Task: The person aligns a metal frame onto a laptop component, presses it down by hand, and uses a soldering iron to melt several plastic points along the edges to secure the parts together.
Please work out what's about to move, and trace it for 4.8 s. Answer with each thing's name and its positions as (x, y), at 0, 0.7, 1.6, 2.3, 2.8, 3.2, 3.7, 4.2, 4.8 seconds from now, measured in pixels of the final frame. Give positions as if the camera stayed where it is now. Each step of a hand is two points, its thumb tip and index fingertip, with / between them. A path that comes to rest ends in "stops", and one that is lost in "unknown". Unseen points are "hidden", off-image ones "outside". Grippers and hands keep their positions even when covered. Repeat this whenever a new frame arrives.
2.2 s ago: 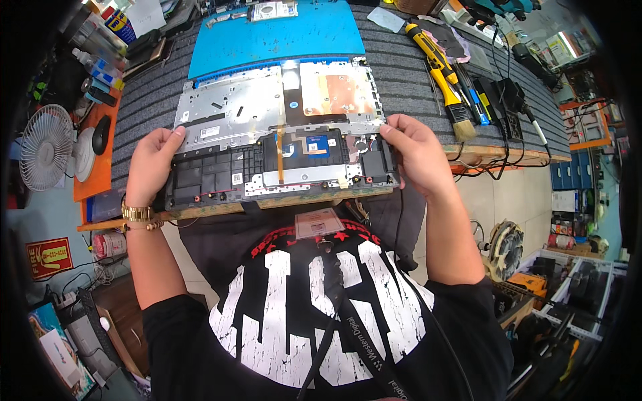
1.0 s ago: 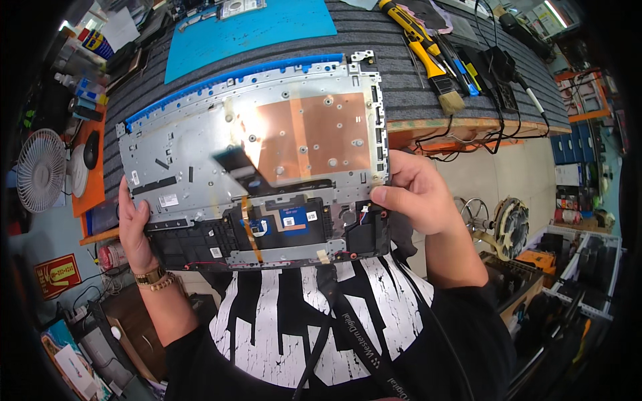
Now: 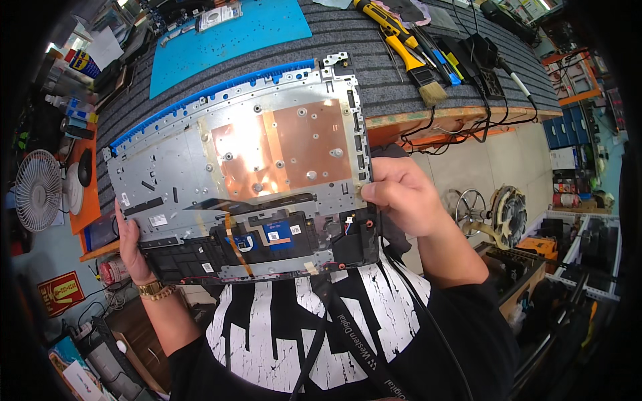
laptop top case with metal keyboard frame: (239, 180) (245, 186) (243, 184) (245, 184) (254, 181) (258, 175) (257, 174) (247, 168) (243, 141)
left hand: (126, 221)/(122, 193) (130, 220)/(127, 190) (131, 227)/(122, 195) (140, 226)/(129, 194) (164, 226)/(153, 183) (163, 221)/(155, 182) (154, 205)/(167, 207) (153, 164)/(155, 167) (160, 141)/(146, 149)
right hand: (363, 186)/(340, 189) (359, 195)/(355, 205) (347, 198)/(332, 185) (339, 189)/(333, 171) (376, 170)/(372, 146) (387, 166)/(381, 143) (389, 165)/(385, 143) (354, 145)/(351, 136) (330, 123)/(375, 129)

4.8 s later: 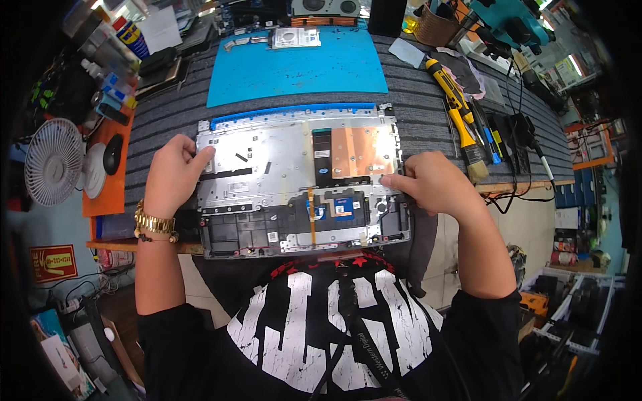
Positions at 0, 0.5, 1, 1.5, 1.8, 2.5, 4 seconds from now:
laptop top case with metal keyboard frame: (303, 178) (300, 188) (300, 189) (299, 192) (298, 191) (298, 190) (302, 177)
left hand: (210, 152)/(192, 154) (203, 158)/(185, 152) (349, 167)/(353, 141) (361, 176)/(357, 151) (370, 170)/(365, 147) (370, 169)/(379, 142) (368, 172)/(372, 161)
right hand: (385, 180)/(421, 191) (384, 182)/(380, 133) (383, 184)/(377, 140) (391, 189)/(393, 143) (390, 201)/(393, 154) (405, 198)/(407, 158) (539, 160)/(531, 156)

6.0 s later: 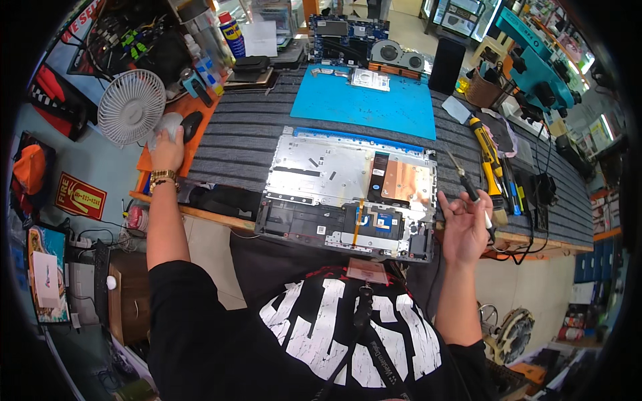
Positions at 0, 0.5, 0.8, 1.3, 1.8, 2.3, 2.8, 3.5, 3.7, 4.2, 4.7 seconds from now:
white-handled soldering iron: (471, 190) (462, 189) (453, 181) (490, 156) (467, 127) (456, 127) (449, 129) (461, 132) (473, 152) (463, 165) (461, 165)
left hand: (180, 128)/(163, 128) (232, 147)/(229, 141) (259, 147)/(253, 138) (351, 193)/(358, 160) (409, 200)/(410, 167) stops
right hand: (484, 204)/(479, 191) (475, 204)/(470, 192) (465, 193)/(460, 181) (493, 155)/(488, 147) (465, 126)/(468, 122) (448, 125)/(449, 124) (442, 131)/(445, 127) (457, 131)/(457, 127) (468, 152)/(470, 145) (454, 167)/(458, 163) (452, 167)/(456, 164)

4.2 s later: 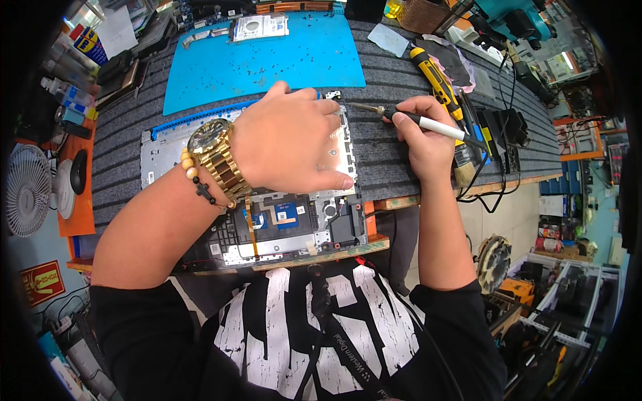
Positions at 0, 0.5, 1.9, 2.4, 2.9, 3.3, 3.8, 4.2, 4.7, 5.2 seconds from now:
white-handled soldering iron: (405, 117) (402, 119) (403, 119) (401, 121) (422, 117) (370, 114) (427, 50) (407, 64) stops
right hand: (393, 116)/(397, 109) (390, 117)/(395, 110) (392, 116)/(396, 111) (389, 119)/(394, 113) (389, 103)/(387, 88) (364, 128)/(348, 105) (425, 42)/(408, 25) (395, 57)/(397, 55) stops

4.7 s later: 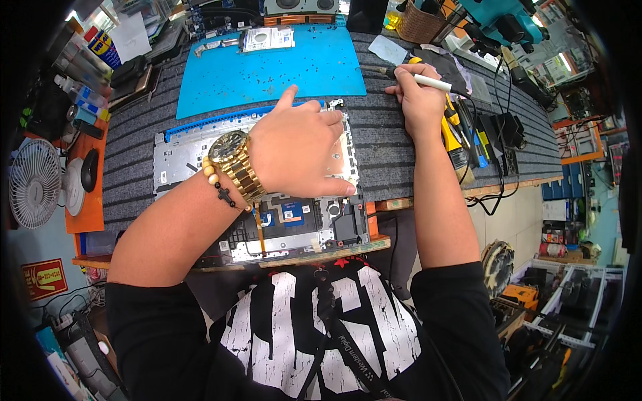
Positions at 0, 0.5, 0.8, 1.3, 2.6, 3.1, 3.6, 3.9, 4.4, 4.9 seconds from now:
white-handled soldering iron: (404, 75) (405, 76) (419, 100) (413, 135) (409, 140) (408, 140) (407, 140) (405, 142) (386, 135) (428, 132)
left hand: (343, 189)/(331, 127) (342, 192)/(329, 127) (346, 198)/(328, 130) (349, 197)/(332, 142) (342, 202)/(333, 143) stops
right hand: (394, 67)/(395, 69) (397, 67)/(397, 68) (413, 93)/(411, 90) (404, 131)/(406, 126) (398, 139)/(400, 133) (398, 139)/(399, 134) (396, 139)/(398, 135) (396, 142)/(399, 136) (378, 147)/(369, 128) (403, 144)/(403, 117)

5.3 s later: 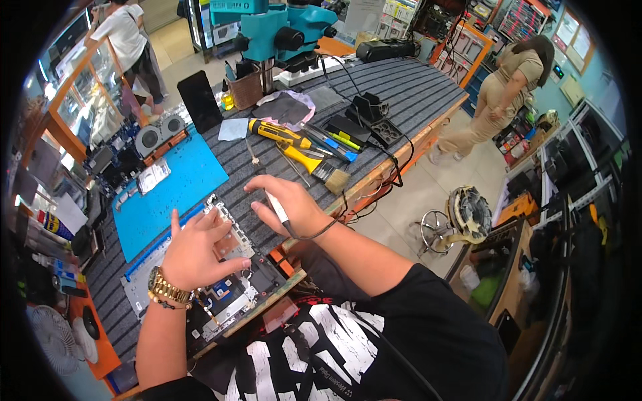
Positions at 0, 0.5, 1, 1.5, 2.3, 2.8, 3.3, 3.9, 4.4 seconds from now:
white-handled soldering iron: (268, 192) (270, 183) (275, 177) (279, 175) (289, 167) (288, 169) (262, 132) (242, 142) (240, 144)
left hand: (248, 271)/(229, 228) (270, 276)/(226, 224) (278, 291)/(242, 226) (281, 296)/(256, 239) (282, 290)/(262, 242) (272, 291)/(254, 243) (272, 291)/(243, 244) (265, 293)/(238, 245) (258, 297)/(243, 258)
right hand: (257, 205)/(251, 186) (257, 198)/(254, 179) (262, 186)/(260, 172) (264, 187)/(263, 171) (282, 169)/(277, 142) (280, 171)/(274, 149) (254, 137)/(254, 122) (233, 147)/(233, 140) (232, 147)/(233, 142)

